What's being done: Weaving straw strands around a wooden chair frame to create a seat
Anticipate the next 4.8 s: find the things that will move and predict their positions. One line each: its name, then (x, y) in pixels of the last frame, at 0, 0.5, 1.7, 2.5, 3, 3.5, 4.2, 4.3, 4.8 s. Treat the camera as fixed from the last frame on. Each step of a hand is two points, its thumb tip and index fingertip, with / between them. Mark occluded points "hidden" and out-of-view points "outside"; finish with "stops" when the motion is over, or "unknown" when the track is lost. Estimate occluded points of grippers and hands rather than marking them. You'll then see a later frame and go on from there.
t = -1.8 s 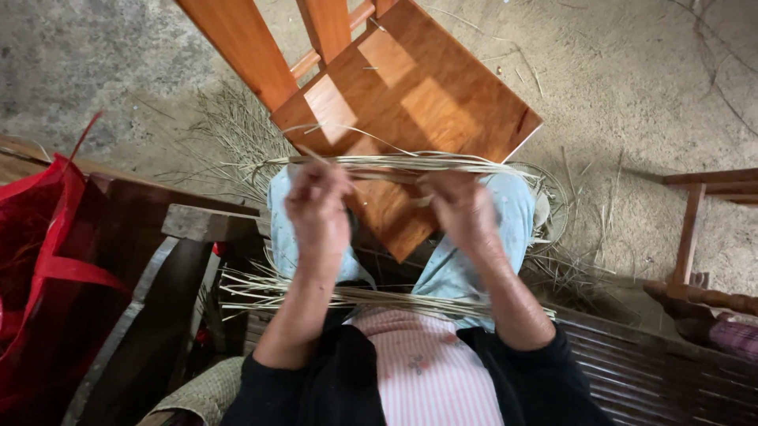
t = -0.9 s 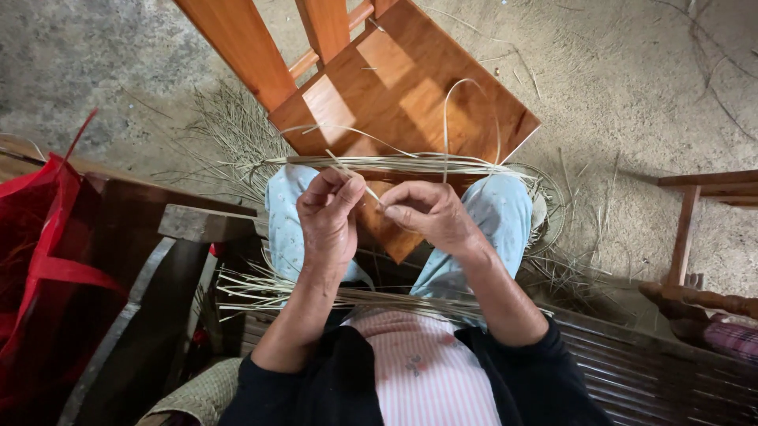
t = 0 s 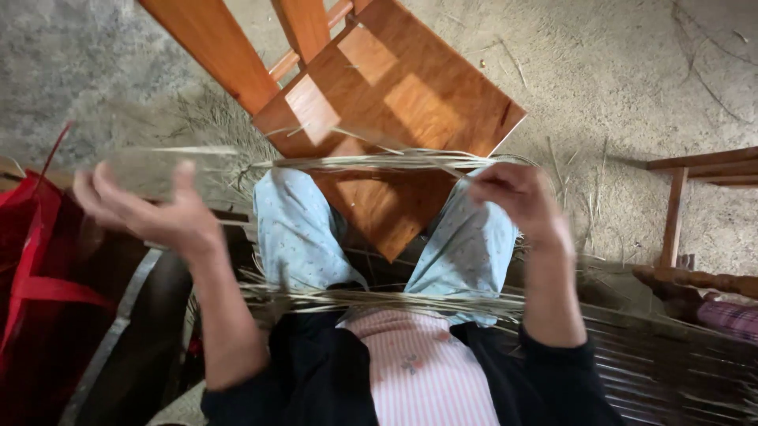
thin pale straw strand: (397, 151) (362, 170) (368, 194) (362, 191) (368, 209) (364, 192) (367, 200) (375, 202) (422, 233)
left hand: (189, 165)/(132, 163) (382, 181)/(379, 189) (329, 168)/(319, 180) (331, 171)/(319, 186) (340, 185)/(328, 202) (336, 186)/(326, 203) (330, 188)/(322, 203) (331, 202)/(319, 220) (367, 235)/(362, 233)
right hand: (472, 193)/(470, 189) (384, 190)/(385, 187) (401, 229)/(399, 222) (402, 207)/(404, 204) (410, 235)/(411, 228) (420, 194)/(437, 200) (440, 213)/(439, 193) (449, 215)/(448, 195) (489, 229)/(491, 222)

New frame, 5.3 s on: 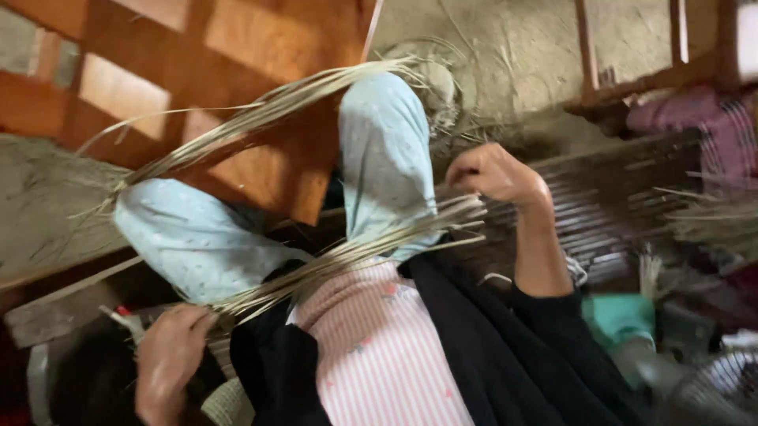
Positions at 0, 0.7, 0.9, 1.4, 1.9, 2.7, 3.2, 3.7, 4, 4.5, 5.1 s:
thin pale straw strand: hidden (277, 104) (248, 111) (292, 142) (243, 149) (230, 158) (236, 140) (250, 177) (233, 168) (264, 172) (254, 171)
left hand: (214, 316)/(213, 315) (274, 249)/(268, 242) (280, 245)/(275, 240) (195, 188)/(192, 182) (124, 219)/(129, 224) (98, 222)/(96, 228) (190, 194)/(188, 186) (168, 170)/(168, 177) (126, 181)/(131, 188) (251, 165)/(251, 170) (303, 163)/(293, 171)
right hand: (458, 187)/(449, 187) (269, 103)/(267, 101) (243, 114)/(240, 105) (228, 185)/(227, 182) (381, 55)/(380, 56) (385, 88)/(389, 108) (310, 134)/(309, 135) (334, 187)/(330, 183) (409, 131)/(402, 126) (345, 182)/(342, 184) (310, 185)/(298, 177)

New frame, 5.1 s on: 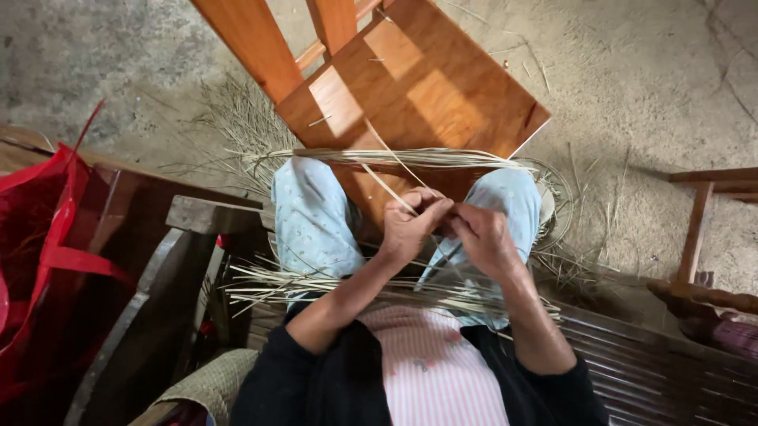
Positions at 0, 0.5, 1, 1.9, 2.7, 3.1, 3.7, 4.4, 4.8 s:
thin pale straw strand: (415, 189) (416, 191) (402, 207) (432, 220) (374, 215) (430, 215) (412, 223) (401, 286) hidden
left hand: (455, 202)/(443, 204) (443, 193)/(437, 195) (309, 155)/(312, 165) (442, 221)/(439, 216) (448, 229)/(448, 230) (437, 217)/(441, 214) (335, 228)/(337, 226) (283, 277)/(285, 270) (377, 236)/(377, 222)
right hand: (448, 220)/(441, 209) (431, 236)/(430, 220) (523, 231)/(515, 228) (445, 216)/(442, 217) (425, 254)/(429, 178) (436, 227)/(437, 200) (537, 220)/(533, 218) (561, 249)/(568, 243) (432, 151)/(434, 152)

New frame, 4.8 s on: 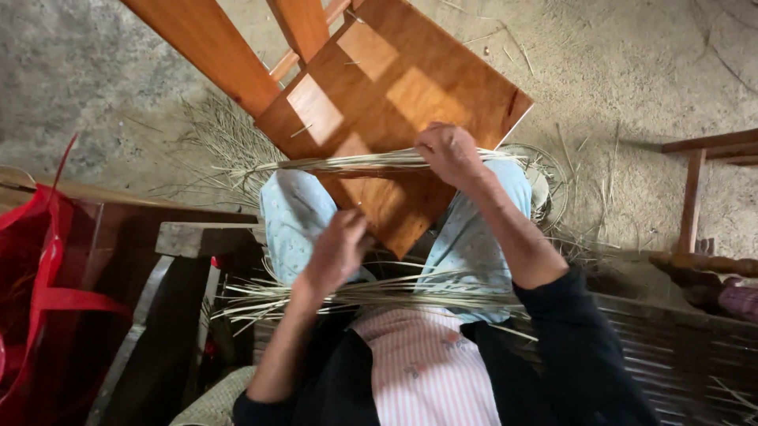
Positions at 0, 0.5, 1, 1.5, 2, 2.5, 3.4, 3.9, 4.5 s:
thin pale straw strand: hidden hidden hidden hidden hidden (383, 164) (394, 167) (564, 139) (395, 183)
left hand: (370, 240)/(369, 226) (386, 258)/(384, 244) (361, 210)/(359, 199) (363, 201)/(353, 176) (363, 205)/(355, 181) (379, 174)/(379, 153) (367, 170)/(371, 170) (335, 152)/(342, 168) (402, 185)/(400, 188)
right hand: (417, 148)/(420, 150) (421, 162)/(424, 162) (416, 171)/(418, 174) (404, 160)/(404, 162) (401, 154)/(401, 162) (387, 172)/(394, 166) (425, 172)/(426, 171) (715, 134)/(718, 149) (407, 194)/(403, 188)

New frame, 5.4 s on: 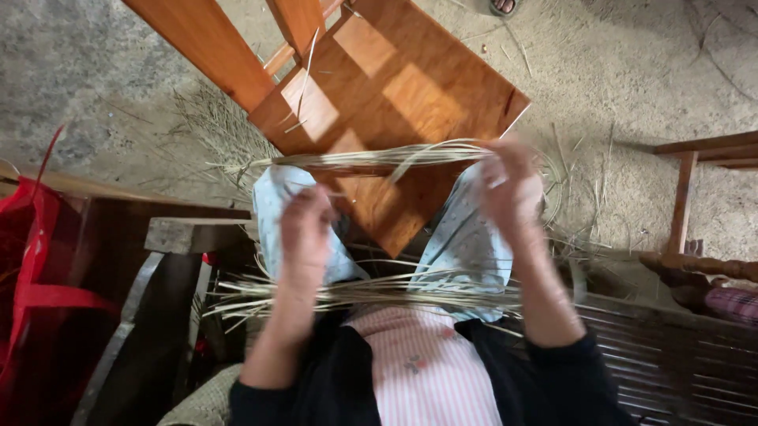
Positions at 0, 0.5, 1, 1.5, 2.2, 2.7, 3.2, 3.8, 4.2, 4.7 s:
thin pale straw strand: (409, 162) (393, 188) (417, 189) (407, 194) (415, 189) (395, 183) (392, 197) (397, 198) (423, 204) (422, 206)
left hand: (321, 189)/(311, 200) (380, 197)/(396, 204) (294, 159)/(293, 160) (413, 183)/(413, 187) (389, 162)/(387, 171) (410, 175)/(409, 182) (307, 153)/(308, 165) (327, 144)/(259, 140) (397, 215)/(403, 206) (402, 205)/(393, 204)
right hand: (476, 167)/(490, 156) (377, 240)/(380, 244) (578, 202)/(582, 202) (433, 212)/(430, 206) (477, 215)/(476, 197) (411, 209)/(409, 210) (482, 220)/(471, 221) (460, 209)/(452, 199) (467, 194)/(453, 190) (454, 209)/(449, 204)

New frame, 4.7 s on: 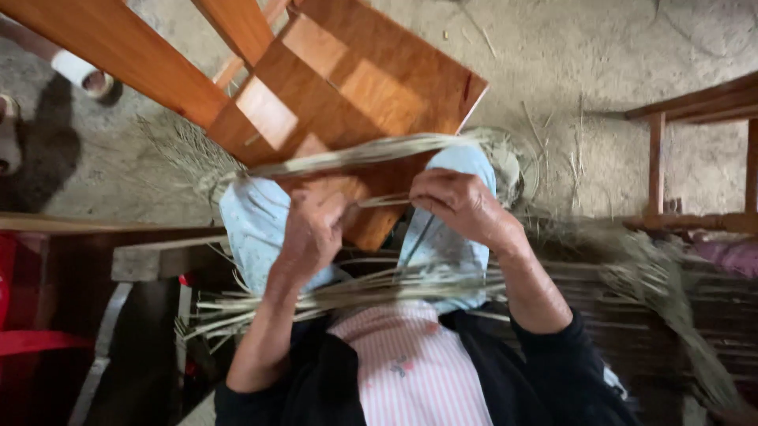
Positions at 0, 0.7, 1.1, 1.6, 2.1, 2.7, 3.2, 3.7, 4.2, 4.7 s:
thin pale straw strand: (381, 201) (394, 219) (390, 263) hidden hidden hidden hidden hidden hidden hidden
thin pale straw strand: hidden hidden hidden hidden hidden hidden (376, 143) (355, 135) (366, 97) (380, 188)
left hand: (362, 202)/(353, 203) (349, 230)/(353, 231) (260, 295)/(257, 303) (259, 256)/(255, 253) (339, 219)/(328, 197) (344, 211)/(332, 179) (343, 205)/(333, 182) (349, 197)/(338, 173) (367, 197)/(344, 178) (386, 207)/(387, 188)
right hand: (414, 200)/(407, 195) (450, 214)/(443, 207) (517, 243)/(507, 241) (474, 171)/(474, 163) (372, 146)/(376, 143) (373, 142)/(375, 143) (374, 131)/(386, 127) (374, 135)/(376, 133) (429, 95)/(425, 91) (389, 198)/(390, 189)

